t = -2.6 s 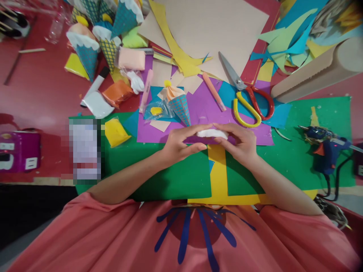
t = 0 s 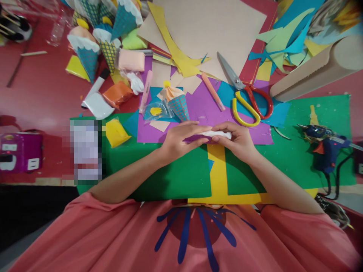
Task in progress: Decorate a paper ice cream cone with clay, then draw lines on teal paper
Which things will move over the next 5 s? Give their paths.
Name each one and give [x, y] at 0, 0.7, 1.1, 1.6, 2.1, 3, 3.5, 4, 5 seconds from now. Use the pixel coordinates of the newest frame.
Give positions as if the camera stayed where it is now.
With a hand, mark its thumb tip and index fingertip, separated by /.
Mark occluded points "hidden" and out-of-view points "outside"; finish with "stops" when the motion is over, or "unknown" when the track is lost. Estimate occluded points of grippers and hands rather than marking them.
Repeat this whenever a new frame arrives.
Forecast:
left hand: [208, 140]/[213, 130] [206, 139]/[211, 130] [208, 144]/[210, 134] stops

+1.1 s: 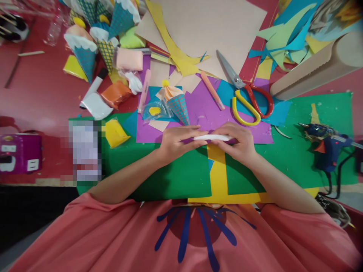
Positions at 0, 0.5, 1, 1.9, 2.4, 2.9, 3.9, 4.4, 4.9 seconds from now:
left hand: [207, 143]/[209, 134] [205, 139]/[205, 135] [202, 138]/[205, 134] [204, 140]/[207, 133] [204, 138]/[206, 136] [206, 139]/[206, 136] [206, 137]/[207, 134] [204, 135]/[205, 131] [205, 136]/[206, 127]
right hand: [210, 140]/[209, 138] [211, 138]/[208, 130] [212, 138]/[210, 129] [212, 137]/[213, 131] [210, 139]/[209, 131] [209, 140]/[209, 131] [210, 138]/[210, 133] [211, 136]/[213, 130] [214, 131]/[216, 129]

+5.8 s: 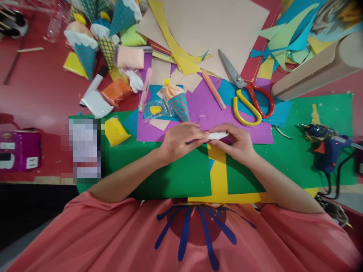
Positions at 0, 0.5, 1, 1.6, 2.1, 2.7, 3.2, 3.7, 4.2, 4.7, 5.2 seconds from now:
piece of white clay: [217, 136] [217, 133] [215, 135] [214, 135] [213, 134] [214, 134] [213, 133] [211, 134] stops
left hand: [209, 140]/[208, 138] [209, 138]/[208, 135] [209, 141]/[209, 135] [210, 140]/[207, 134] [210, 141]/[208, 129] [208, 137]/[207, 132] [207, 136]/[206, 132] [209, 137]/[207, 133] [209, 138]/[207, 132] stops

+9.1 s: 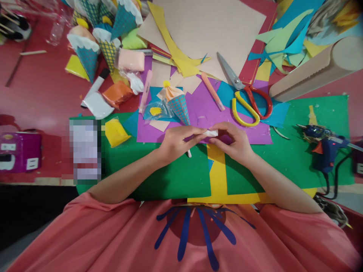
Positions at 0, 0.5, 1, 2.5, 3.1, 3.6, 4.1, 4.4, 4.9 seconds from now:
left hand: [206, 136]/[206, 133] [207, 138]/[206, 132] [208, 139]/[206, 134] [209, 141]/[207, 133] [208, 140]/[208, 132] [207, 138]/[209, 133] [207, 139]/[206, 134] [208, 140]/[208, 135] [210, 142]/[207, 132]

